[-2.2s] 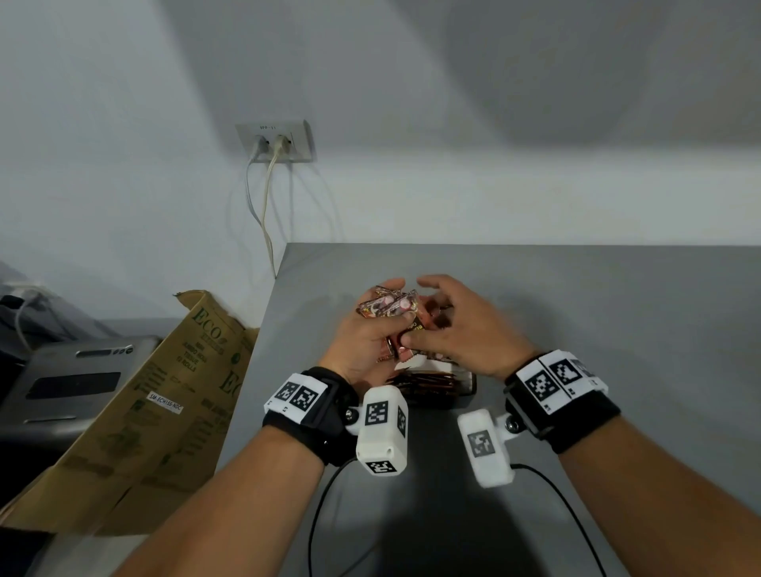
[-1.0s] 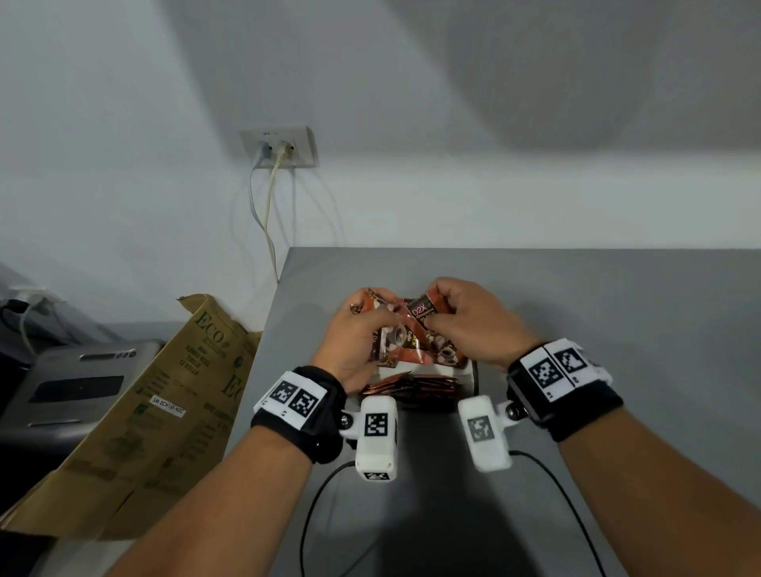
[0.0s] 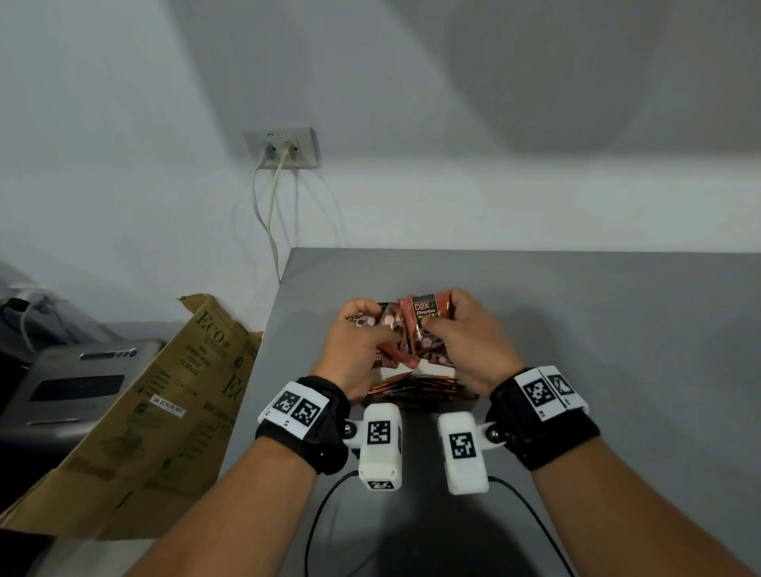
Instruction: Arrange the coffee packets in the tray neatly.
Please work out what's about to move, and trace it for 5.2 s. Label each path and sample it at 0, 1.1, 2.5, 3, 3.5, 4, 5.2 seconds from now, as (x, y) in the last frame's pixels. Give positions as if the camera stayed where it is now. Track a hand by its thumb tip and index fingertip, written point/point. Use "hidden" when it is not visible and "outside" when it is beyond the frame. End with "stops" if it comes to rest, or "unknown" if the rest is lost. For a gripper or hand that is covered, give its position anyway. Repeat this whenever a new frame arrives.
bunch of red coffee packets: (404, 326) (405, 329) (414, 322) (399, 345) (401, 338) (370, 319) (376, 334)
red coffee packet: hidden hidden hidden hidden hidden (429, 288) (415, 333)
left hand: (398, 341)/(385, 311) (400, 340)/(393, 311) (396, 330)/(393, 310) (402, 326)/(425, 321) (409, 338)/(427, 324) (392, 311)/(387, 293) (390, 344)/(393, 322)
right hand: (423, 320)/(422, 308) (423, 331)/(422, 313) (431, 319)/(415, 301) (401, 321)/(406, 284) (396, 372)/(386, 297) (444, 287)/(436, 279) (423, 315)/(417, 310)

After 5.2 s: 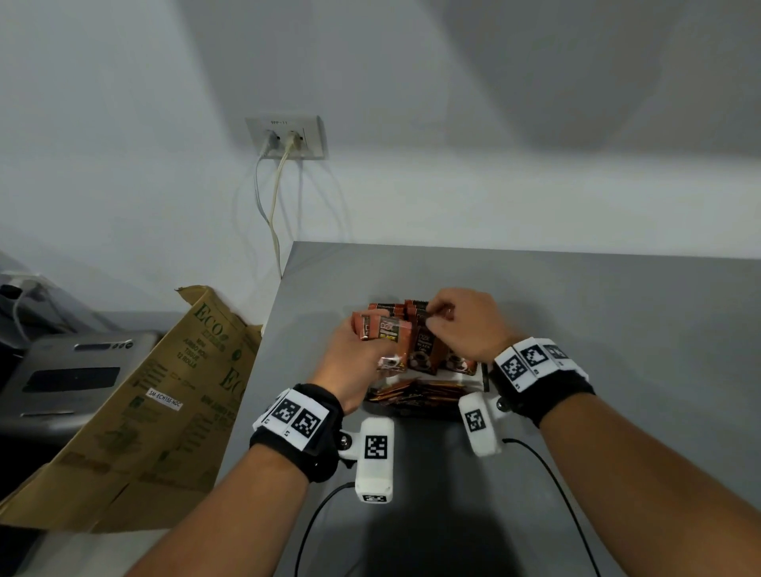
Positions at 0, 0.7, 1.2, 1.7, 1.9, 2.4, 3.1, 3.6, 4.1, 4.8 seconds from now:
bunch of red coffee packets: (383, 339) (366, 335) (391, 332) (376, 332) (379, 335) (405, 335) (383, 331) hidden hidden hidden
bunch of red coffee packets: (422, 390) (422, 390) (422, 390) (422, 390) (422, 390) (422, 390) (422, 390) (422, 390) (422, 390) (428, 375)
red coffee packet: hidden hidden hidden hidden hidden hidden hidden (434, 318) (383, 348) (389, 337)
left hand: (398, 350)/(401, 326) (381, 338)/(387, 330) (416, 347)/(407, 324) (395, 338)/(396, 330) (393, 347)/(401, 336) (427, 352)/(423, 332) (391, 350)/(398, 330) (422, 338)/(411, 322) (346, 345)/(351, 332) (406, 401)/(412, 363)
right hand: (432, 319)/(426, 314) (445, 343)/(433, 340) (428, 323)/(424, 315) (483, 343)/(472, 341) (480, 346)/(470, 342) (454, 329)/(455, 317) (480, 356)/(471, 349) (450, 316)/(442, 311) (401, 340)/(388, 341) (442, 397)/(434, 372)

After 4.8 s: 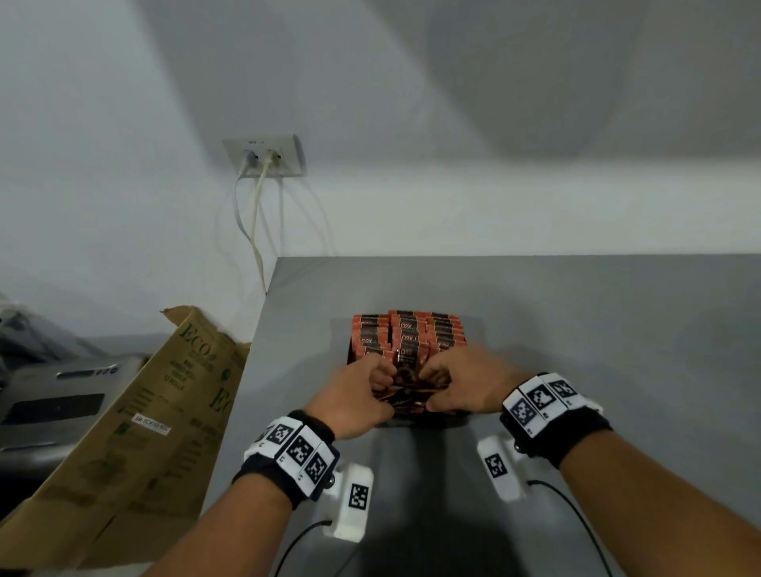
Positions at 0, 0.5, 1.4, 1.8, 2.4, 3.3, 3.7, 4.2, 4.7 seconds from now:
bunch of red coffee packets: (409, 383) (407, 388) (432, 355) (403, 351) (405, 359) (396, 329) (386, 324) (397, 341) (401, 365)
left hand: (393, 411)/(397, 373) (386, 401)/(397, 377) (423, 368)/(403, 339) (410, 338)/(422, 328) (411, 350)/(419, 325) (395, 320)/(397, 319) (379, 326)/(373, 306) (388, 337)/(390, 316) (395, 350)/(396, 325)
right hand: (427, 404)/(419, 380) (429, 400)/(417, 385) (444, 356)/(436, 338) (402, 350)/(411, 302) (387, 396)/(387, 299) (411, 326)/(408, 317) (425, 332)/(418, 307) (427, 328)/(415, 317) (427, 342)/(412, 331)

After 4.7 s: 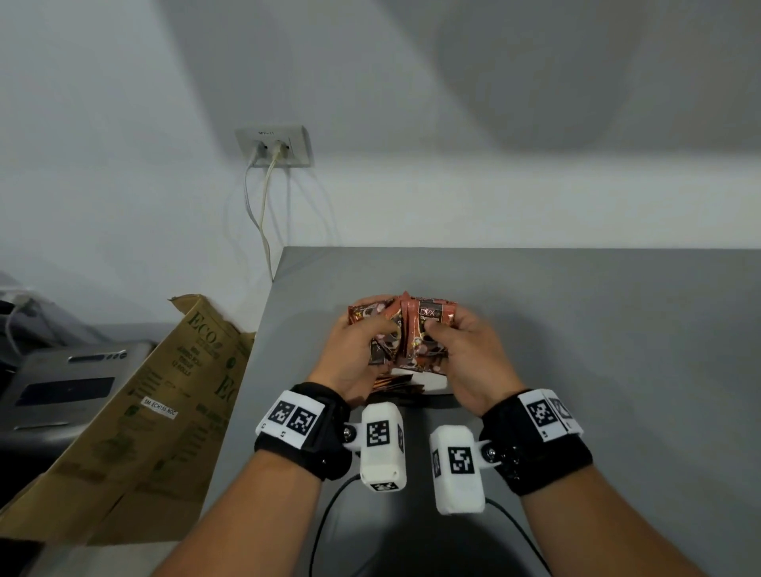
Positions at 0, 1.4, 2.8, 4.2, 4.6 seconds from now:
bunch of red coffee packets: (403, 331) (400, 314) (407, 316) (390, 341) (392, 339)
left hand: (397, 330)/(399, 307) (396, 324)/(386, 297) (378, 323)/(385, 303) (386, 311)/(407, 309) (404, 332)/(410, 301)
right hand: (428, 322)/(414, 312) (430, 311)/(414, 304) (439, 298)/(420, 292) (384, 319)/(403, 278) (386, 374)/(366, 303)

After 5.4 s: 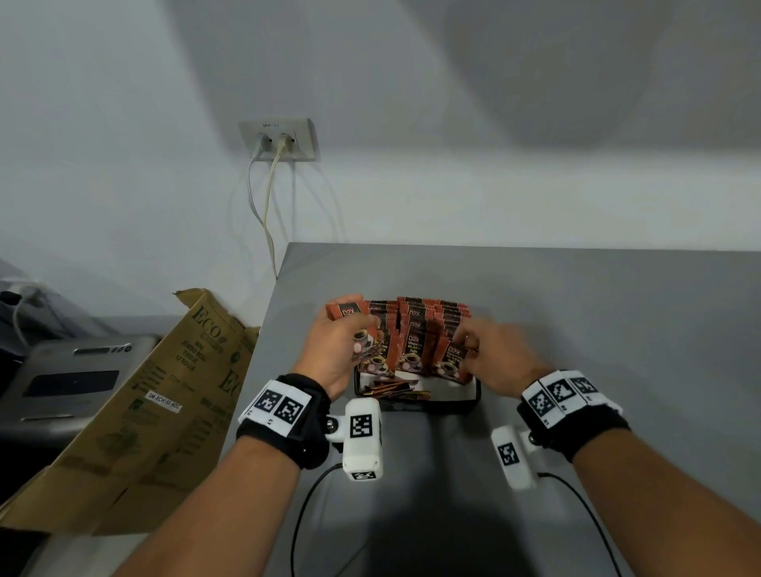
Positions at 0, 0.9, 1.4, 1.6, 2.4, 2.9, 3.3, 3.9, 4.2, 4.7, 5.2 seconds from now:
bunch of red coffee packets: (353, 326) (401, 332) (365, 329) (367, 329) (397, 329) (345, 334) (370, 336) (342, 334) (368, 332) (333, 329) hidden
red coffee packet: (452, 358) (452, 374) hidden hidden hidden hidden hidden hidden hidden hidden hidden
red coffee packet: hidden hidden (451, 364) (454, 364) (457, 381) hidden hidden hidden hidden hidden hidden
red coffee packet: hidden hidden hidden hidden hidden hidden hidden hidden hidden (406, 320) (458, 347)
left hand: (374, 321)/(366, 300) (422, 361)/(410, 320) (385, 334)/(381, 313) (387, 339)/(387, 319) (414, 357)/(410, 318) (365, 339)/(362, 323) (383, 352)/(382, 324) (352, 355)/(363, 327) (384, 356)/(380, 323) (345, 345)/(351, 322) (381, 347)/(410, 329)
right hand: (467, 365)/(455, 347) (426, 339)/(423, 309) (461, 360)/(451, 347) (462, 360)/(459, 348) (423, 332)/(412, 314) (428, 349)/(417, 340) (410, 332)/(406, 321) (424, 354)/(413, 345) (400, 328)/(394, 316) (429, 309)/(416, 307) (473, 338)/(461, 335)

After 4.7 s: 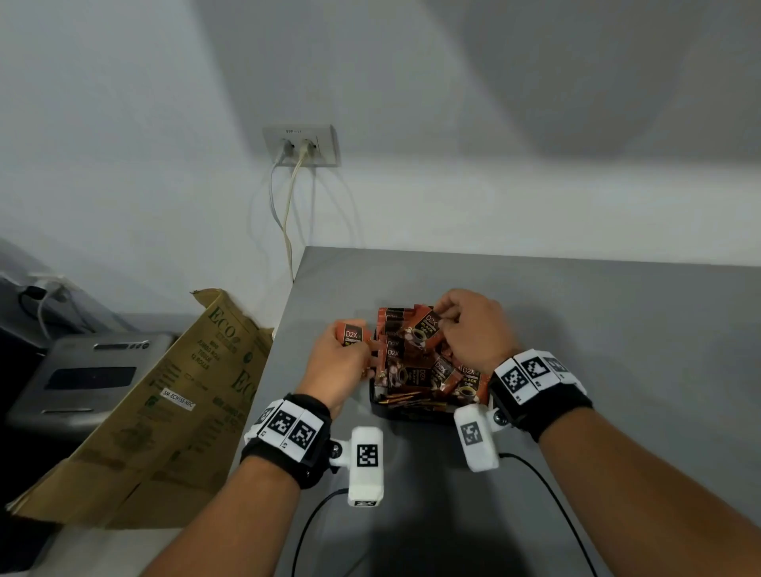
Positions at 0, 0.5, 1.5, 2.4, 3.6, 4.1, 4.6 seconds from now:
red coffee packet: (423, 328) (476, 358) hidden hidden hidden hidden hidden
left hand: (362, 352)/(369, 329) (398, 355)/(428, 338) (391, 382)/(405, 341) (398, 371)/(395, 345) (399, 387)/(398, 320) (414, 415)/(419, 346) (409, 401)/(417, 361)
right hand: (447, 319)/(434, 316) (492, 350)/(480, 346) (442, 335)/(430, 332) (401, 354)/(401, 351) (405, 358)/(398, 359) (477, 378)/(465, 374) (468, 390)/(471, 361)

